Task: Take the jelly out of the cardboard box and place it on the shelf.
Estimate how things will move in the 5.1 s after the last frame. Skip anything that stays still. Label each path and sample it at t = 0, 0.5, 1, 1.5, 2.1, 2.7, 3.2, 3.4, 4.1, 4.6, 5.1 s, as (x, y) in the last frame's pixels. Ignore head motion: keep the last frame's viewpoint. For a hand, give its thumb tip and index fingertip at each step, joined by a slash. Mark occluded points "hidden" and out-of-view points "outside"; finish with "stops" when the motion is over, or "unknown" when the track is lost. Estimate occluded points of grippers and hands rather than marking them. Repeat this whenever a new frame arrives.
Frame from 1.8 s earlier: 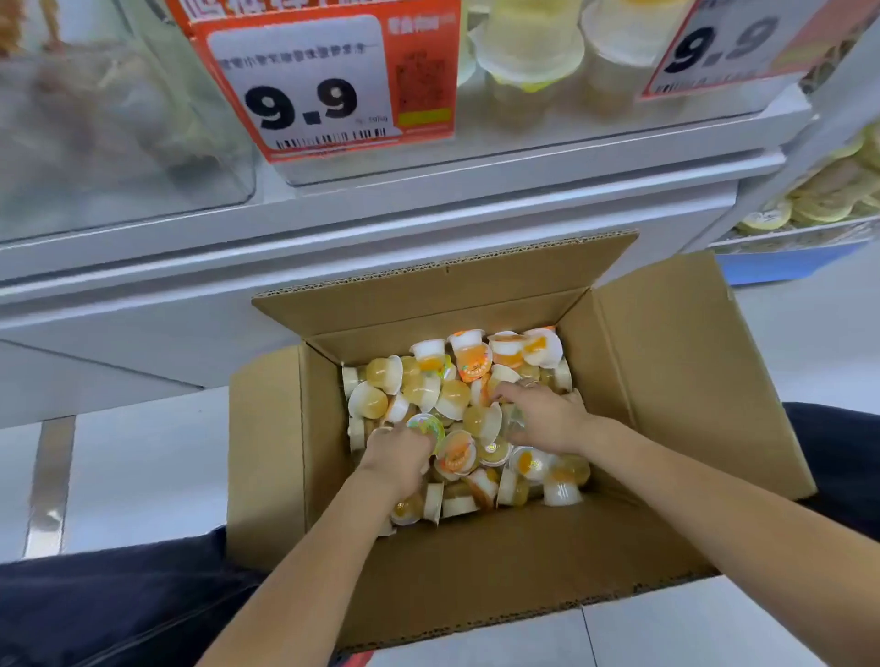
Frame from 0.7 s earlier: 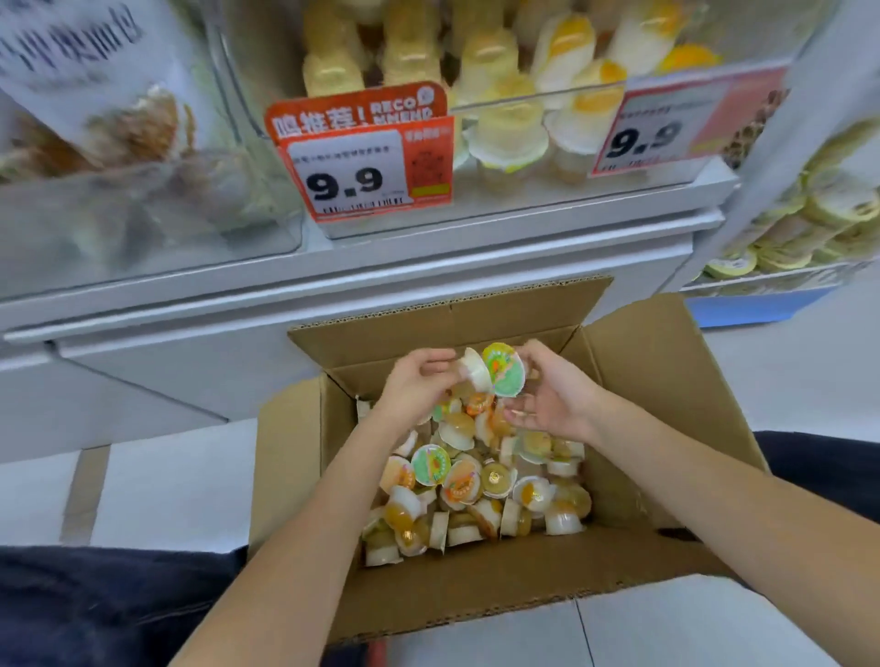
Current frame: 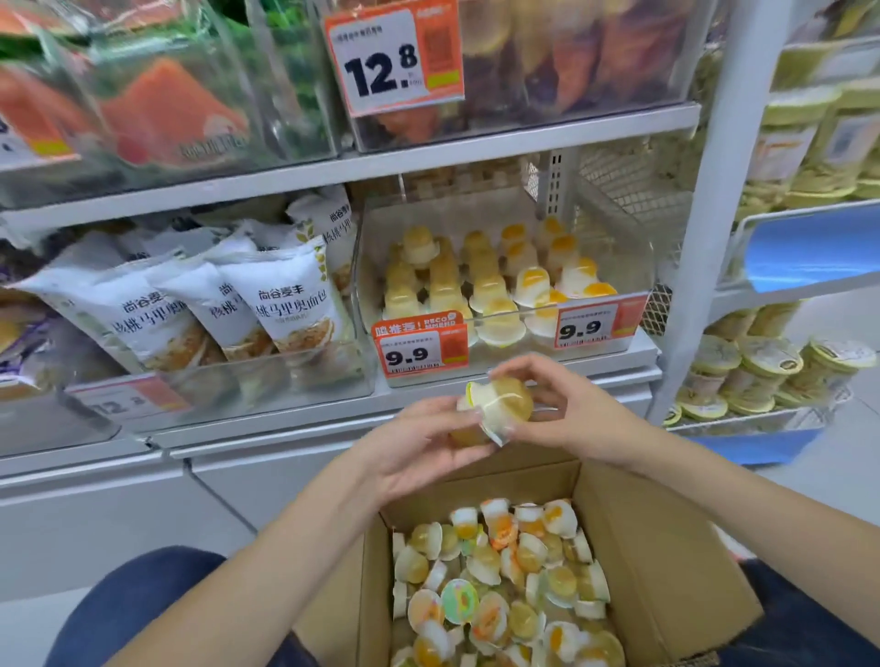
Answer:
yellow jelly cup with green lid: (506, 400) (519, 381) (502, 255) (417, 258) (413, 267) stops
yellow jelly cup with green lid: (472, 418) (476, 384) (465, 267) hidden hidden hidden hidden hidden hidden hidden hidden
yellow jelly cup with green lid: hidden hidden hidden hidden hidden hidden hidden hidden hidden (534, 472) (523, 396)
yellow jelly cup with green lid: hidden hidden hidden hidden hidden hidden hidden hidden hidden (493, 471) (486, 394)
left hand: (495, 415)/(509, 403) (507, 405)/(504, 371) (429, 361)/(428, 351) (413, 362)/(415, 339) (414, 367)/(411, 350) (442, 535)/(443, 526) (480, 570)/(469, 546) (494, 558)/(475, 538) (498, 572)/(485, 540) (487, 460)/(500, 468) (513, 378)/(525, 380)
right hand: (499, 429)/(490, 378) (494, 426)/(480, 348) (465, 289)/(473, 237) (411, 286)/(411, 233) (420, 280)/(419, 238) (550, 511)/(535, 491) (543, 578)/(520, 556) (534, 590)/(518, 559) (540, 600)/(520, 563) (522, 468)/(529, 451) (510, 410)/(505, 364)

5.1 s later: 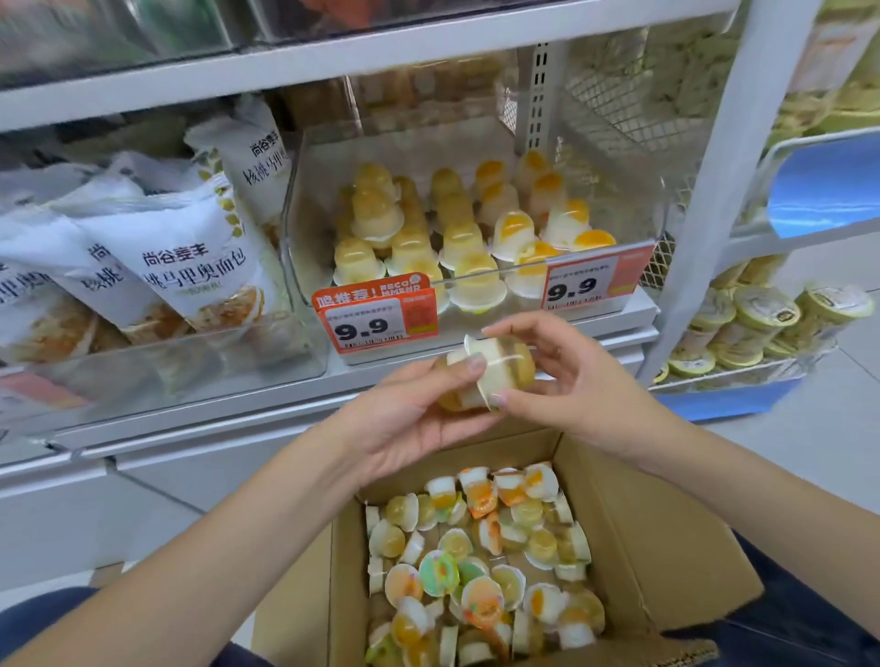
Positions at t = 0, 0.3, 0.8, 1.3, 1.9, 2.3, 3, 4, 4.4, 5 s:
yellow jelly cup with green lid: (505, 367) (496, 380) (480, 399) (409, 184) (383, 238) (378, 245) stops
yellow jelly cup with green lid: (461, 381) (453, 392) (431, 415) (365, 206) hidden hidden hidden hidden hidden hidden
yellow jelly cup with green lid: hidden hidden hidden hidden hidden hidden hidden (531, 542) (533, 527) (511, 371)
yellow jelly cup with green lid: hidden hidden hidden hidden hidden hidden hidden hidden (441, 536) (464, 414)
left hand: (495, 363)/(509, 359) (486, 374)/(489, 363) (465, 404)/(489, 393) (387, 354)/(375, 335) (368, 369)/(374, 329) (384, 355)/(374, 325) (394, 531)/(397, 514) (451, 576)/(436, 532) (454, 517)/(439, 517) (476, 380)/(504, 407)
right hand: (492, 400)/(485, 341) (473, 430)/(457, 343) (448, 451)/(431, 363) (374, 234)/(369, 160) (382, 273)/(345, 228) (383, 271)/(341, 210) (544, 515)/(526, 488) (534, 551)/(530, 520) (534, 540)/(529, 506) (508, 363)/(492, 340)

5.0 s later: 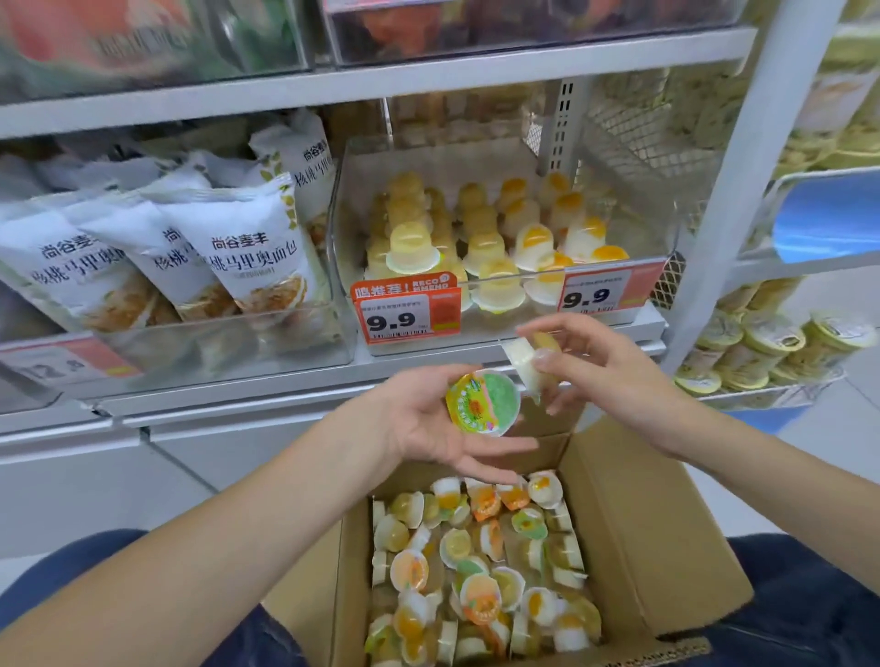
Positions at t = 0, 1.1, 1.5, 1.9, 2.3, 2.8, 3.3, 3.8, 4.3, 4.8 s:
yellow jelly cup with green lid: (531, 360) (526, 349) (510, 305) (467, 154) (462, 171) (456, 189) stops
yellow jelly cup with green lid: (483, 403) (483, 362) (467, 317) (448, 180) hidden hidden hidden hidden hidden hidden
yellow jelly cup with green lid: (529, 524) (529, 524) (529, 524) (529, 524) (529, 524) (529, 524) (529, 524) (529, 524) (520, 521) (510, 531)
left hand: (494, 373)/(520, 399) (519, 357)/(538, 359) (479, 338)/(478, 325) (444, 344)/(431, 304) (436, 326)/(427, 299) (435, 328)/(428, 300) (438, 419)/(436, 392) (409, 570)/(424, 541) (449, 613)/(447, 587) (437, 604)/(433, 598)
right hand: (526, 356)/(513, 335) (498, 396)/(488, 320) (471, 341)/(480, 277) (441, 188)/(455, 139) unknown

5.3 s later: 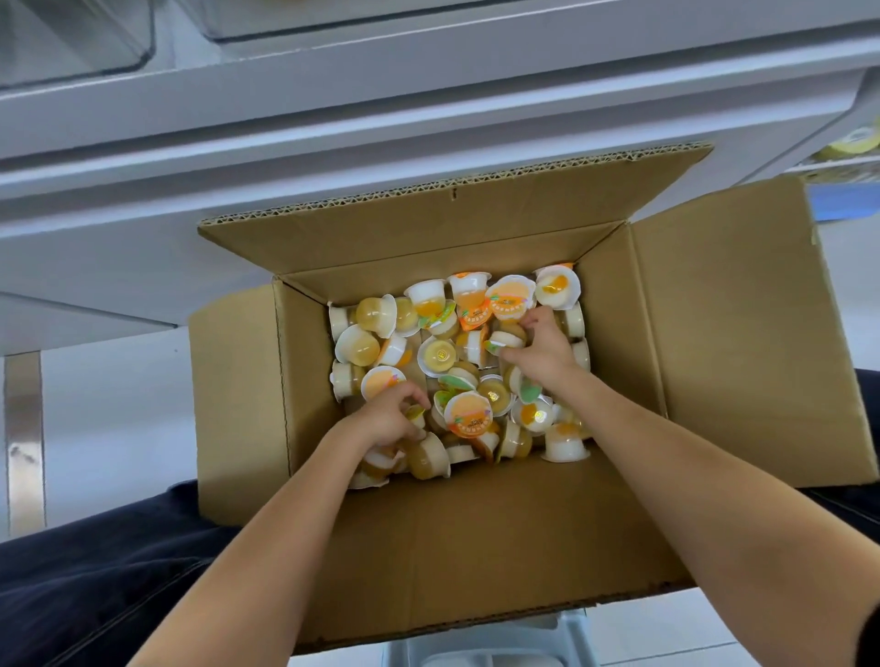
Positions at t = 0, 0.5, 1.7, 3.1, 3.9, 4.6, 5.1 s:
yellow jelly cup with green lid: (506, 340) (510, 344) hidden outside outside stops
yellow jelly cup with green lid: (413, 411) (439, 368) hidden hidden hidden hidden hidden
left hand: (423, 435)/(430, 408) (455, 394)/(426, 345) unknown
right hand: (496, 348)/(520, 318) (500, 330)/(503, 324) unknown

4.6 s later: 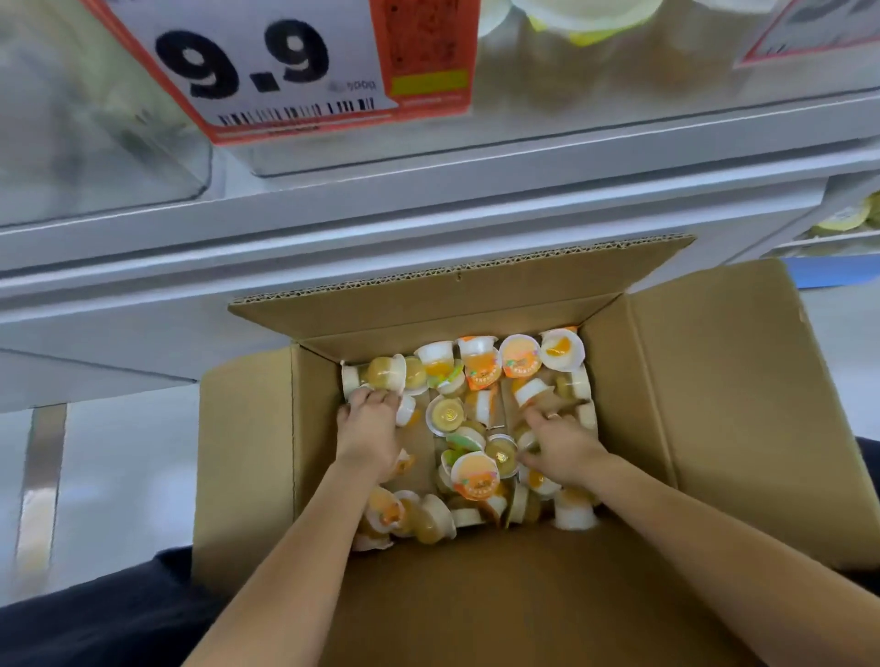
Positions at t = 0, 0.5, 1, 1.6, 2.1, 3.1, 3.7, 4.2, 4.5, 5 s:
yellow jelly cup with green lid: hidden (527, 421) (544, 419) (571, 383) hidden (644, 367) hidden outside outside outside
yellow jelly cup with green lid: hidden hidden hidden (481, 377) (505, 496) (461, 398) hidden hidden hidden hidden
left hand: (387, 429)/(396, 393) (459, 444)/(502, 421) (466, 437)/(495, 423) (493, 368)/(503, 365) unknown
right hand: (515, 448)/(522, 408) (509, 416)/(512, 405) (549, 396)/(527, 405) (583, 352)/(543, 356) unknown

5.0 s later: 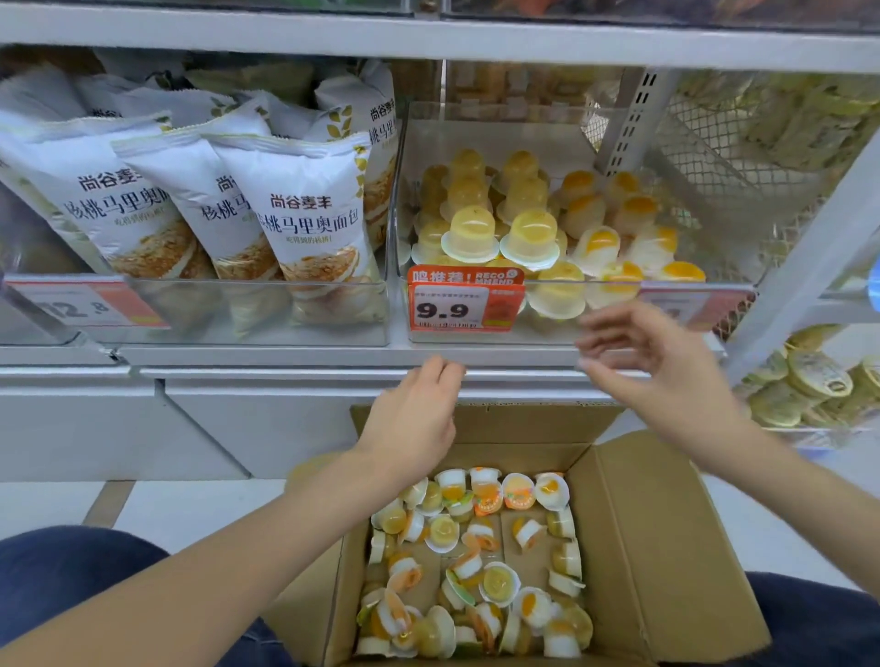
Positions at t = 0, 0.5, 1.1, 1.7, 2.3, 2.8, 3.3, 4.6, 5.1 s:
white and orange jelly cup: (528, 532) (528, 532) (524, 533) (556, 467) (593, 364) (608, 365) (667, 281) hidden (578, 171)
white and orange jelly cup: (478, 536) (478, 536) (491, 500) (506, 454) (546, 387) (565, 380) (601, 287) hidden hidden
left hand: (442, 404)/(458, 368) (436, 552)/(457, 518) (479, 543)/(492, 514) (509, 433)/(520, 449) (578, 358)/(586, 358) (605, 380)/(609, 377) (525, 371)/(512, 332) (498, 343)/(480, 326) (526, 395)/(514, 362)
right hand: (576, 366)/(579, 329) (542, 544)/(528, 517) (516, 530)/(519, 519) (553, 444)/(538, 449) (571, 401)/(555, 335) (564, 422)/(556, 324) (612, 315)/(619, 250) unknown

